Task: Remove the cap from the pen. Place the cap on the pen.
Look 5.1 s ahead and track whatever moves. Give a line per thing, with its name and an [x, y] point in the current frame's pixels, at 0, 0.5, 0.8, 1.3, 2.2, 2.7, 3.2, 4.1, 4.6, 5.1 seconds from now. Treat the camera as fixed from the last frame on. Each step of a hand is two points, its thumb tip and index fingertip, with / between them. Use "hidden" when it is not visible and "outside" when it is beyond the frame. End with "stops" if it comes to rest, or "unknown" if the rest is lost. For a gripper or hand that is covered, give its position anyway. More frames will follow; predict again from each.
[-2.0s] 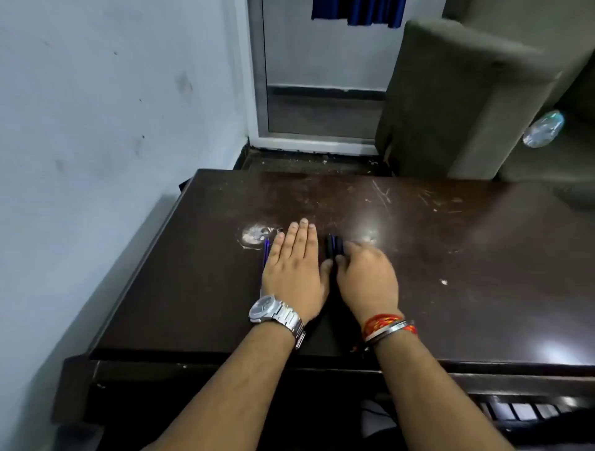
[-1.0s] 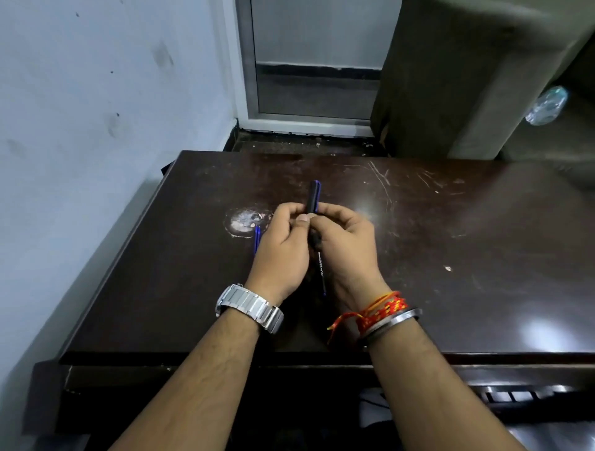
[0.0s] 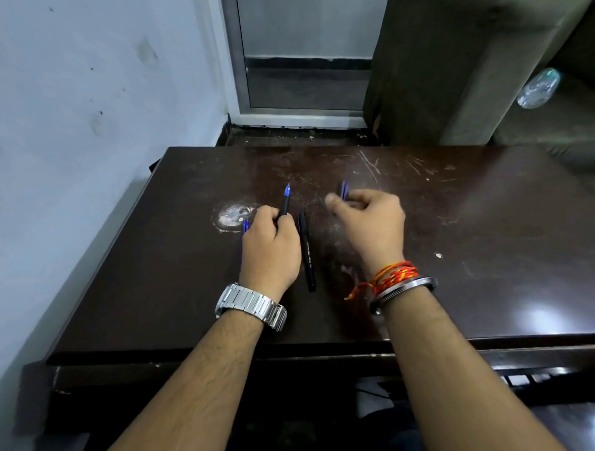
black pen barrel: [283, 212] [300, 225] [301, 226] [300, 223] [302, 223] [304, 222] [304, 222] [280, 218] [277, 220] [291, 224]
black pen cap with blue clip: [344, 191] [325, 227] hidden hidden hidden hidden hidden [316, 228] stops
blue-tipped pen grip section: [286, 195] [302, 204] [309, 198] [308, 197] [309, 197] [310, 198] [311, 197] [315, 239] [313, 239] [318, 251]
blue ink refill: hidden hidden hidden hidden hidden hidden hidden [283, 197] [282, 201] [307, 200]
left hand: [285, 214]/[291, 225] [307, 223]/[307, 225] [309, 225]/[310, 224] [306, 224]/[308, 226] [306, 225]/[311, 225] [306, 225]/[310, 223] [306, 225]/[311, 225] [286, 214]/[287, 218] [282, 216]/[284, 219] [293, 223]/[296, 229]
right hand: [329, 193]/[337, 199] [328, 202]/[341, 231] [296, 200]/[302, 216] [298, 198]/[308, 200] [301, 199]/[317, 188] [306, 200]/[319, 188] [303, 195]/[327, 190] [308, 241]/[319, 243] [313, 220]/[324, 235] [294, 202]/[294, 220]

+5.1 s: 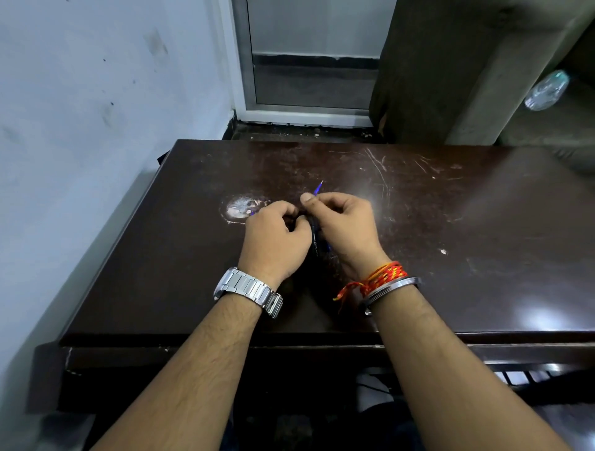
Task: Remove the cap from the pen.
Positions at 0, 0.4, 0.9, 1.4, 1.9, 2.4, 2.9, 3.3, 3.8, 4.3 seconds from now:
black pen barrel: [299, 217] [280, 213] [298, 223] [278, 216] [256, 212] hidden hidden hidden [245, 212] [282, 213]
blue ink refill: [316, 192] [339, 196] [315, 202] [317, 237] [315, 245] stops
blue ink refill: hidden hidden hidden hidden hidden [254, 221] [250, 220] [253, 223] [252, 206] [318, 202]
left hand: [301, 215]/[304, 221] [301, 206]/[303, 217] [315, 218]/[309, 237] [289, 212]/[279, 238] [263, 211]/[258, 232] [250, 236]/[245, 240] [248, 234]/[242, 237] [249, 238]/[244, 239] [248, 220]/[244, 232] [291, 215]/[291, 233]
right hand: [303, 194]/[303, 212] [350, 172]/[343, 183] [313, 207]/[314, 206] [317, 234]/[317, 236] [323, 225]/[323, 229] [314, 225]/[316, 228] [312, 225]/[313, 227] [309, 226]/[313, 229] [300, 215]/[306, 227] [316, 187]/[309, 202]

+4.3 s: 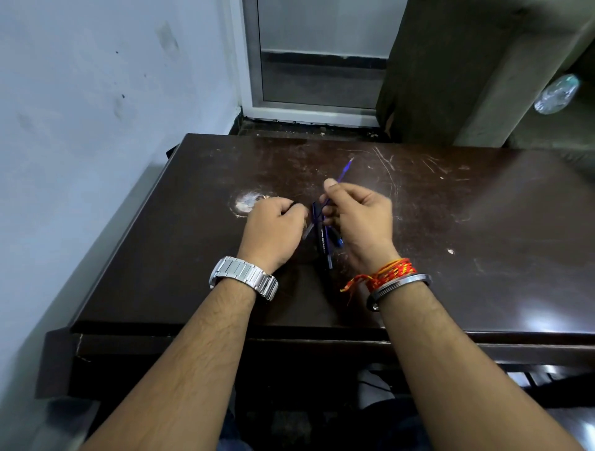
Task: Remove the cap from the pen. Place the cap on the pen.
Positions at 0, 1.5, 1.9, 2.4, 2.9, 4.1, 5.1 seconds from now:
black pen barrel: [292, 208] [304, 230] [319, 238] [321, 242] [314, 234] stops
blue-tipped pen grip section: [337, 237] [334, 210] [349, 179] [347, 168] [324, 188] stops
blue ink refill: [328, 198] [303, 185] [323, 194] [331, 199] hidden hidden hidden
left hand: [301, 210]/[300, 228] [315, 212]/[319, 209] [327, 228]/[328, 215] [331, 234]/[334, 223] [327, 221]/[331, 209] [324, 223]/[328, 210] [328, 218]/[318, 205]
right hand: [326, 183]/[319, 198] [332, 215]/[336, 222] [350, 181]/[345, 182] [346, 172]/[345, 165] [324, 191]/[319, 187] [313, 195]/[316, 193] [308, 195]/[316, 201]

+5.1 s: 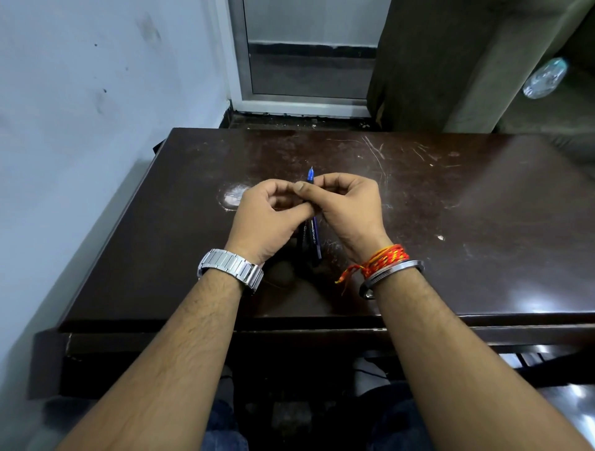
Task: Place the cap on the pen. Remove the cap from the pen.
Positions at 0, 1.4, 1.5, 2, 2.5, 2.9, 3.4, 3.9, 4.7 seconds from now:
black pen barrel: [306, 226] [298, 228] [296, 228] [299, 231] [303, 231] [302, 223] [298, 220] [298, 226] [291, 206]
black pen cap with blue clip: [326, 211] [326, 211] [326, 211] [331, 209] [332, 163] [314, 173] [310, 181] [306, 187] [289, 165]
blue-tipped pen grip section: [310, 181] [300, 187] [298, 187] [303, 192] [312, 194] hidden hidden hidden hidden
left hand: [316, 208]/[306, 195] [313, 216]/[294, 200] [310, 216]/[293, 204] [313, 219]/[298, 207] [311, 221]/[313, 211] [302, 213]/[317, 207] [302, 209]/[290, 186] [303, 217]/[287, 189] [294, 194]/[278, 181]
right hand: [295, 186]/[304, 192] [323, 166]/[318, 190] [341, 181]/[333, 192] [338, 215]/[330, 211] [328, 168]/[322, 170] [313, 180]/[303, 181] [310, 190]/[303, 164] [305, 196]/[296, 170] [286, 218]/[301, 201]

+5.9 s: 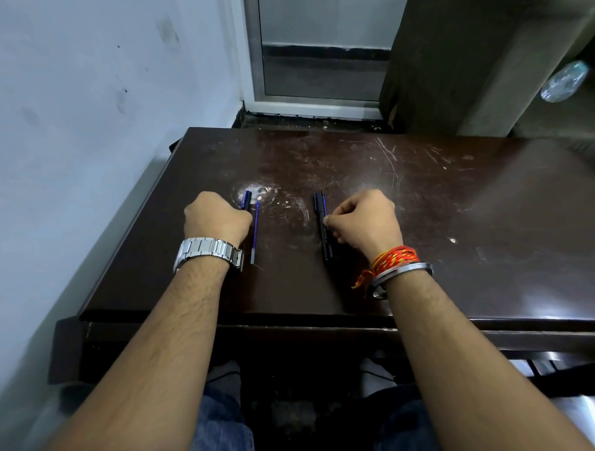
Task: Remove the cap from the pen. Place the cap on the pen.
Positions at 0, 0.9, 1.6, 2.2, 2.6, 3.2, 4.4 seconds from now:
black pen barrel: [244, 212] [253, 225] [254, 211] [255, 199] stops
black pen barrel: [322, 228] [322, 228] [312, 217] [295, 190] [319, 190] [288, 198] [308, 220]
black pen cap with blue clip: [318, 204] [318, 204] [309, 205] [300, 170] [323, 165] [321, 202] hidden
blue-tipped pen grip section: hidden hidden hidden hidden hidden [283, 179] [309, 188]
left hand: [244, 215]/[237, 220] [248, 212]/[245, 217] [304, 203]/[298, 213] [303, 181]/[315, 189] [320, 180]/[324, 202] [288, 195]/[296, 200] [315, 208]/[305, 201]
right hand: [331, 217]/[333, 224] [335, 219]/[334, 222] [311, 220]/[328, 226] [312, 180]/[311, 198] [322, 166]/[316, 187] [317, 193]/[324, 212] [320, 180]/[324, 208]

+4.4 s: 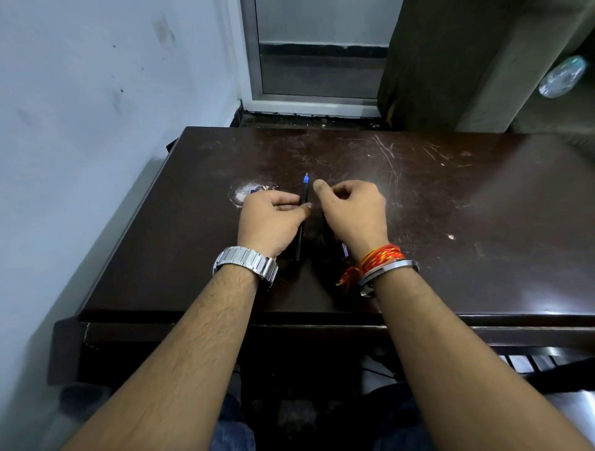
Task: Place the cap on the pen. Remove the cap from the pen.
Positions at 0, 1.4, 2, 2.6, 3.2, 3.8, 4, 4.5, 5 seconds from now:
black pen barrel: [302, 218] [312, 223] [311, 222] [310, 225] [295, 231] [298, 235] [299, 235] [307, 239] [278, 197]
blue-tipped pen grip section: [306, 186] [317, 185] [316, 183] [316, 183] [334, 193] [318, 211] [319, 212] [323, 217] [323, 217]
blue ink refill: hidden hidden hidden hidden [297, 187] [301, 190] [302, 191] [319, 187] [341, 189]
left hand: [312, 206]/[303, 199] [322, 208]/[322, 213] [321, 206]/[323, 209] [320, 207]/[321, 211] [301, 209]/[307, 213] [309, 209]/[308, 211] [310, 210]/[306, 218] [321, 216]/[319, 218] [296, 196]/[294, 213]
right hand: [317, 178]/[321, 206] [318, 182]/[326, 174] [321, 182]/[327, 172] [314, 179]/[327, 175] [326, 192]/[336, 196] [313, 217]/[321, 217] [315, 215]/[322, 215] [313, 182]/[314, 200] [347, 162]/[343, 176]

